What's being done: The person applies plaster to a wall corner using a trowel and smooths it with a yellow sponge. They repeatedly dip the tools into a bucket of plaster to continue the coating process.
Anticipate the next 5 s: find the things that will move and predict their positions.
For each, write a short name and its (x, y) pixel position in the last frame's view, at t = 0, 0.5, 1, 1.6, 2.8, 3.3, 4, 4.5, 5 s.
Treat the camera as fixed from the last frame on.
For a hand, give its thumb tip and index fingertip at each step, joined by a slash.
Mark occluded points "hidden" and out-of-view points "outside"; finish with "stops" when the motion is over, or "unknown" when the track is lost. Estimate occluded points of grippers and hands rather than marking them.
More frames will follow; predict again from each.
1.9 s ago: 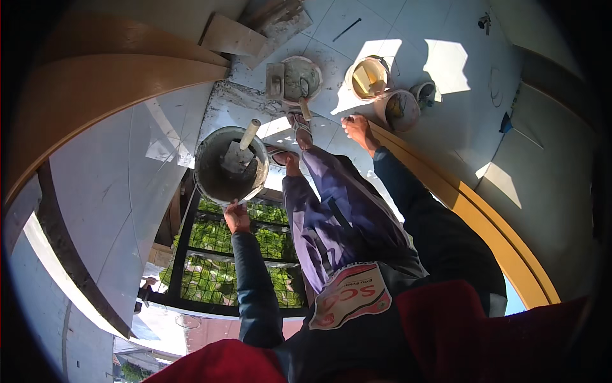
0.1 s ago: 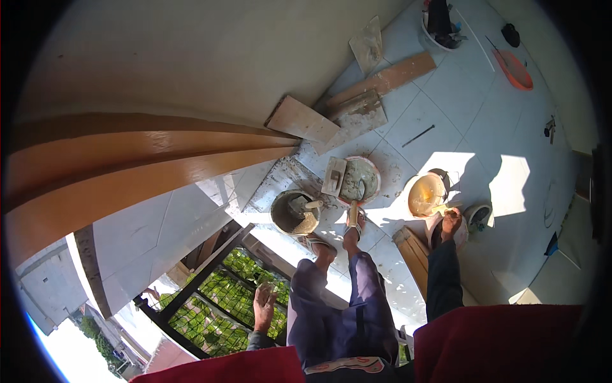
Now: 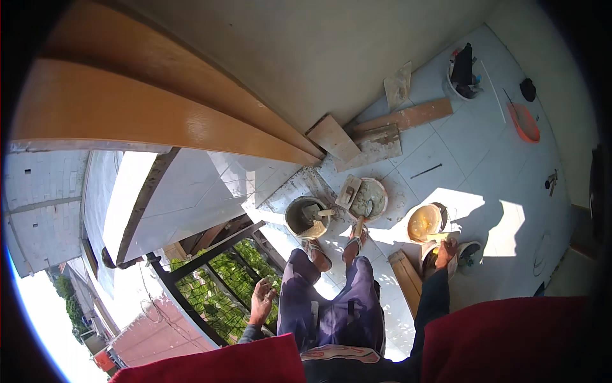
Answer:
yellow sponge float: (439, 237) (317, 294) hidden hidden hidden hidden hidden (107, 130) hidden
left hand: (275, 291)/(269, 280) (224, 279)/(217, 261) (121, 270)/(116, 257) (150, 261)/(145, 251) (154, 258)/(152, 251) (154, 259)/(153, 253) (152, 268)/(154, 262) (152, 268)/(152, 262) (157, 269)/(157, 264)
right hand: (444, 239)/(446, 236) (409, 197)/(422, 180) unknown

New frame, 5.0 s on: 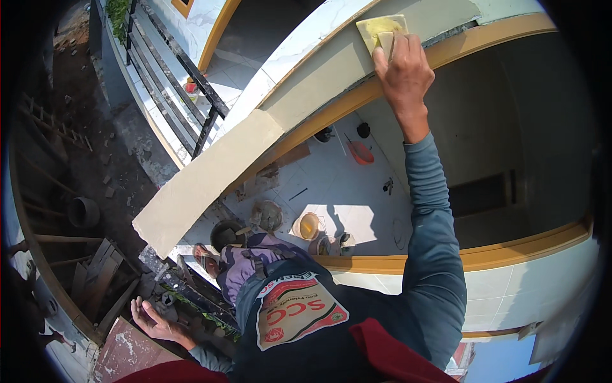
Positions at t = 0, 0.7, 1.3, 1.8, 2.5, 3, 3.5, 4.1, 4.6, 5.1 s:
yellow sponge float: (383, 36) (362, 42) (422, 10) (452, 14) (412, 61) (372, 48) (378, 50) (405, 42) (369, 70) (331, 102)
left hand: (142, 305)/(133, 301) (143, 303)/(134, 299) (142, 305)/(135, 300) (137, 315)/(131, 308) (134, 308)/(129, 301) (136, 307)/(131, 299) (154, 299)/(146, 294) (183, 281)/(170, 280) (183, 271)/(170, 274) (181, 267)/(168, 272)
right hand: (379, 52)/(391, 40) (362, 60)/(372, 45) (423, 31)/(433, 26) (443, 26)/(456, 18) (424, 60)/(422, 50) (375, 71)/(382, 57) (380, 62)/(387, 45) (410, 41)/(425, 29) (384, 41)/(394, 27) (368, 46)/(375, 33)

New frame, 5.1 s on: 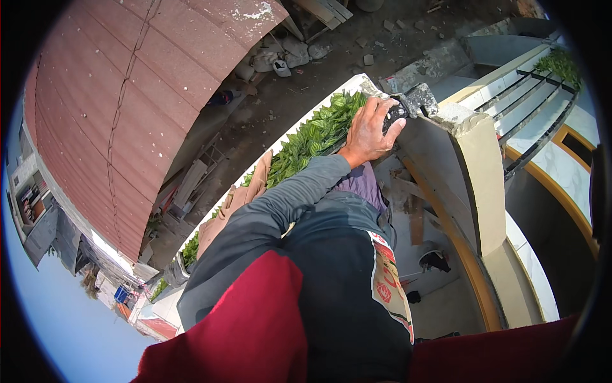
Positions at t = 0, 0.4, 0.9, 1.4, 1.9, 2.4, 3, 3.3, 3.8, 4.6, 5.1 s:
yellow sponge float: (503, 302) (492, 277) (452, 244) (446, 244) (442, 242) (439, 239) (443, 229) (448, 229) (445, 224) (429, 229) (427, 238)
left hand: (402, 123)/(395, 104) (404, 113)/(393, 91) (355, 202)/(349, 184) (349, 210)/(346, 192) (347, 210)/(344, 192) (341, 209)/(340, 190) (432, 127)/(393, 45) (394, 36)/(317, 5) (370, 79)/(316, 45) (488, 104)/(447, 25) unknown
right hand: (528, 332)/(532, 336) (496, 283)/(505, 280) (457, 247)/(466, 240) (452, 247)/(461, 240) (448, 244)/(457, 238) (443, 241)/(452, 235) (446, 230)/(456, 224) (452, 231)/(461, 224) (451, 226)/(460, 218) (431, 231)/(442, 225) (430, 239)/(440, 232)

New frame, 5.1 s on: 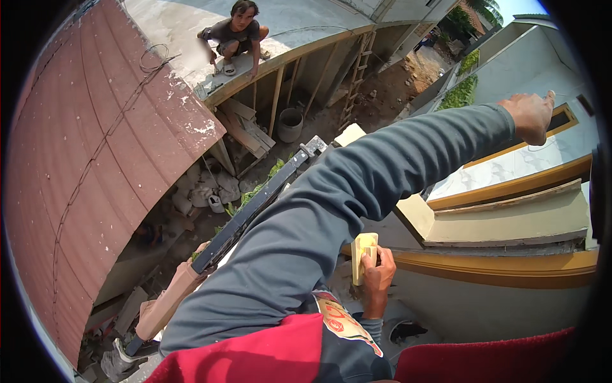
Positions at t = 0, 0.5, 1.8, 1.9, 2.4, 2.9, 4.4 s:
yellow sponge float: (364, 257) (366, 251) (443, 228) (476, 228) (550, 230) (585, 236) (477, 278)
left hand: (531, 138)/(538, 95) (356, 143)/(351, 120) (279, 167)/(279, 157) (281, 166)/(281, 157) (284, 170)/(281, 164) stops
right hand: (367, 255)/(374, 247) (370, 248)/(375, 239) (441, 240)/(455, 233) (474, 244)/(488, 237) (540, 245)/(547, 242) (578, 249)/(586, 249) (486, 281)/(492, 280)

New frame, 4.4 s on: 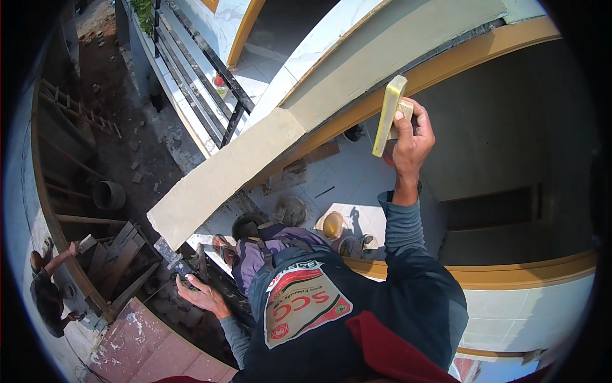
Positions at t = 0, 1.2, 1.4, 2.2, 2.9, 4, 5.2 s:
yellow sponge float: (390, 115) (359, 130) (361, 134) (366, 126) (331, 131) (236, 163) (228, 150)
left hand: (187, 276)/(178, 276) (188, 275)/(178, 276) (188, 276)/(179, 276) (188, 275)/(178, 275) (191, 270)/(179, 270) (186, 249)/(170, 255) unknown
right hand: (402, 110)/(403, 98) (371, 125)/(366, 111) (371, 131)/(366, 117) (371, 126)/(372, 114) (336, 126)/(333, 114) (233, 155)/(221, 148) (224, 143)/(210, 135)

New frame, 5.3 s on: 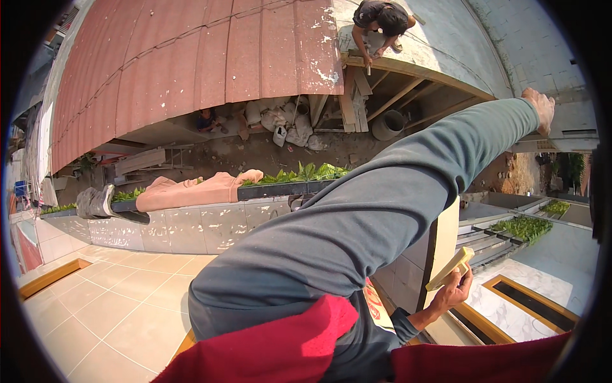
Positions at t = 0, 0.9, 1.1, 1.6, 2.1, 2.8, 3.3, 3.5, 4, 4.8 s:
yellow sponge float: (450, 269) (437, 259) (431, 263) (423, 259) (417, 270) (422, 254) (419, 261) (414, 274) (423, 305) (422, 336)
left hand: (545, 130)/(545, 104) (394, 180)/(396, 171) (393, 182)/(396, 174) (554, 156)/(565, 129) (566, 162)/(583, 134) (385, 193)/(393, 177) (401, 185)/(407, 167) (451, 174)/(458, 144) (497, 167)/(506, 154) (391, 173)/(396, 154)
right hand: (459, 270)/(463, 263) (446, 258)/(451, 252) (439, 262)/(445, 256) (428, 262)/(437, 257) (423, 275)/(432, 270) (431, 254)/(437, 245) (427, 262)/(433, 255) (422, 275)/(429, 269) (421, 309)/(430, 312) (409, 340)/(423, 345)

